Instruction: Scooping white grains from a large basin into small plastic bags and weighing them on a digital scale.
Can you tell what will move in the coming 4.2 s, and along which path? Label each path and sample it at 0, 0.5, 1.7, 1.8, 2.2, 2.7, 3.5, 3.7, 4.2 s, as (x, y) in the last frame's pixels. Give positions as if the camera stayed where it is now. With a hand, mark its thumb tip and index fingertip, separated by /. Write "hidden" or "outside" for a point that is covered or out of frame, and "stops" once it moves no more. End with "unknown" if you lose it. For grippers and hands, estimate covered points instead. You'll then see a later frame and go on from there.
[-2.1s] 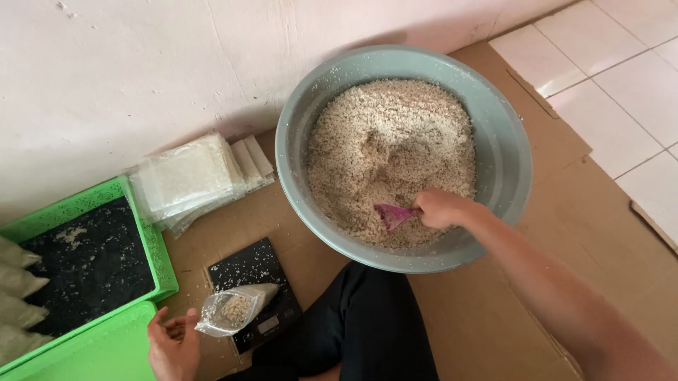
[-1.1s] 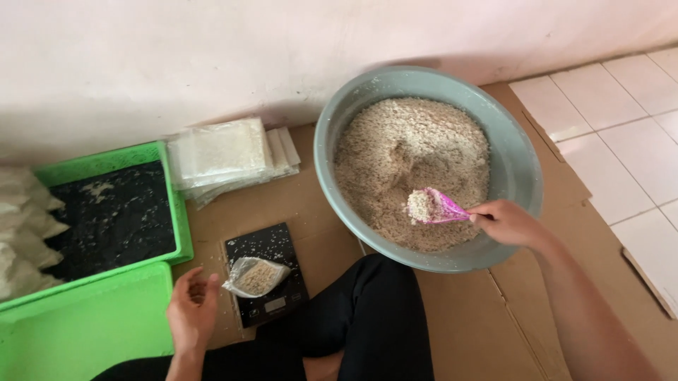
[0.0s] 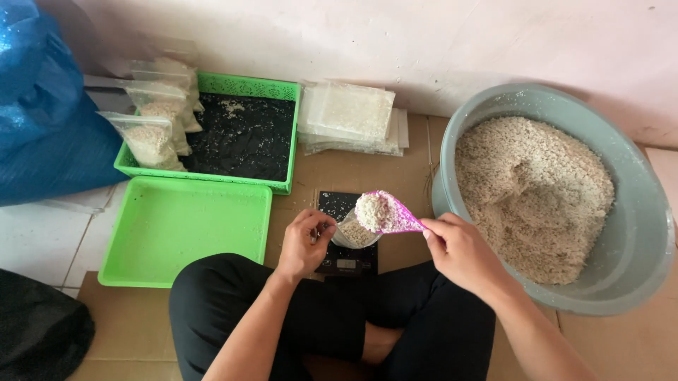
pink plastic scoop: (394, 215) (387, 224) (548, 234) (538, 234) (522, 232) (547, 233) (442, 205) (403, 206) (382, 222)
left hand: (332, 228)/(334, 224) (333, 228)/(334, 225) (309, 209)/(300, 207) (306, 206)/(299, 207) (302, 203)/(297, 205) (312, 208)/(303, 206) (333, 217)/(323, 211) stops
right hand: (427, 234)/(415, 224) (423, 247)/(413, 231) (572, 260)/(572, 272) (562, 256)/(560, 267) (546, 250)/(532, 252) (567, 249)/(578, 272) (470, 228)/(469, 224) (428, 229)/(429, 223) (409, 241)/(409, 233)

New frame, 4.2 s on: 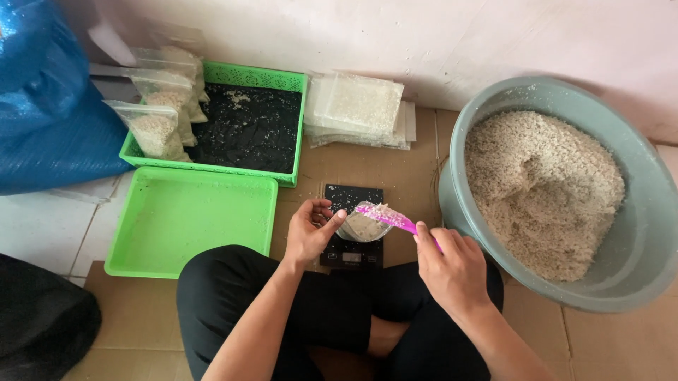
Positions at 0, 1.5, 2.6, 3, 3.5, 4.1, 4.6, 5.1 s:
pink plastic scoop: (392, 218) (599, 210) (551, 214) (572, 218) (485, 211) (405, 215) (417, 207) (558, 199)
left hand: (345, 214)/(329, 206) (313, 205)/(304, 201) (311, 202)/(301, 200) (320, 199)/(312, 200) (346, 214)/(333, 203) (349, 213)/(330, 203) (347, 213)/(334, 203) (316, 195)/(315, 198)
right hand: (418, 237)/(419, 230) (612, 244)/(609, 251) (561, 227)/(569, 245) (591, 239)/(580, 253) (517, 239)/(512, 231) (428, 236)/(430, 224) (445, 238)/(444, 224) (564, 242)/(557, 239)

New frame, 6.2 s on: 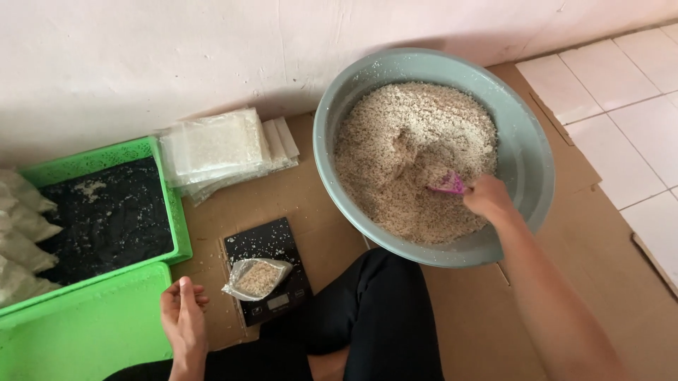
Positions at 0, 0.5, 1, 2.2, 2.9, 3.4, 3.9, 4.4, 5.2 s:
pink plastic scoop: (450, 184) (434, 181) (295, 244) (311, 234) (468, 167) (438, 170) (427, 177) (438, 175) (282, 250)
left hand: (183, 279)/(188, 281) (215, 280)/(210, 276) (216, 285)/(211, 279) (201, 277)/(209, 278) (190, 282)/(192, 279) (188, 280)/(189, 281) (190, 277)/(191, 279) (200, 278)/(197, 277) (228, 285)/(209, 275)
right hand: (468, 192)/(476, 202) (461, 201)/(464, 204) (326, 267)/(327, 250) (341, 263)/(334, 255) (490, 195)/(490, 196) (454, 182)/(458, 194) (445, 186)/(441, 193) (461, 190)/(460, 190) (313, 266)/(310, 257)

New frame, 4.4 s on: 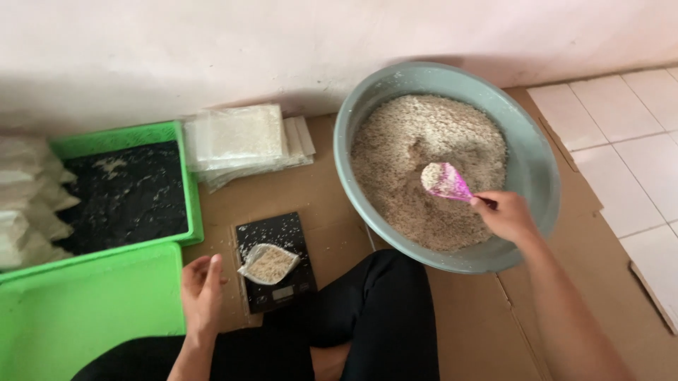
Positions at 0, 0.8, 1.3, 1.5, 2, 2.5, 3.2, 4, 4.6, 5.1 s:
pink plastic scoop: (451, 184) (302, 238) (286, 257) (294, 248) (376, 205) (481, 176) (439, 196) (453, 200) (333, 234) (299, 247)
left hand: (216, 259)/(211, 259) (244, 268)/(224, 257) (244, 268)/(225, 258) (243, 267)/(225, 258) (223, 264)/(225, 257) (216, 260)/(221, 258) (213, 258)/(216, 260) (225, 263)/(218, 259) (247, 269)/(228, 256) (247, 268)/(228, 257)
right hand: (472, 200)/(471, 201) (331, 255)/(328, 246) (317, 270)/(313, 261) (322, 262)/(321, 254) (399, 245)/(391, 244) (496, 208)/(496, 205) (455, 207)/(453, 216) (476, 217)/(473, 220) (367, 254)/(363, 245) (328, 263)/(327, 252)

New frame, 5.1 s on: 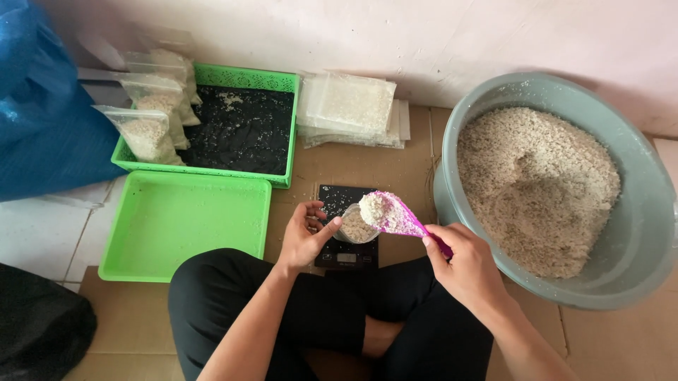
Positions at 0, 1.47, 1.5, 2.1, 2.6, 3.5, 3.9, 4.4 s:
pink plastic scoop: (398, 216) (397, 216) (397, 215) (402, 213) (391, 220) (563, 187) (540, 207) (550, 214)
left hand: (340, 221)/(321, 207) (340, 220)/(320, 206) (340, 220)/(320, 206) (341, 220)/(323, 207) (340, 219)/(322, 207) (313, 204)/(318, 213) stops
right hand: (424, 239)/(424, 230) (425, 238)/(425, 229) (425, 237)/(426, 229) (430, 235)/(431, 227) (420, 239)/(417, 229) (578, 217)/(579, 214) (554, 230)/(553, 238) (567, 237)/(559, 234)

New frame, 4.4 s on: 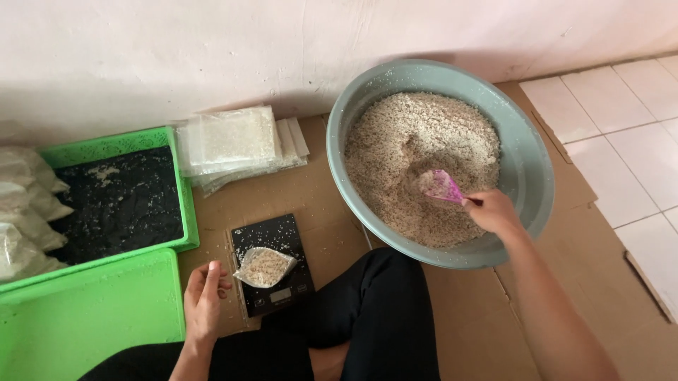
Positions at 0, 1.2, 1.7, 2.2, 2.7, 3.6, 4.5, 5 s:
pink plastic scoop: (445, 188) (325, 236) (284, 256) (283, 255) (285, 253) (442, 220) stops
left hand: (214, 264)/(222, 266) (233, 274)/(226, 263) (231, 274)/(225, 263) (232, 273)/(226, 263) (237, 270)/(224, 263) (247, 277)/(243, 275) (237, 277)/(234, 279) (243, 282)/(242, 284)
right hand: (465, 204)/(460, 202) (361, 259)/(358, 242) (325, 269)/(319, 254) (323, 270)/(320, 254) (323, 267)/(323, 253) (367, 246)/(371, 241) (300, 264)/(302, 263) (303, 268)/(303, 268)

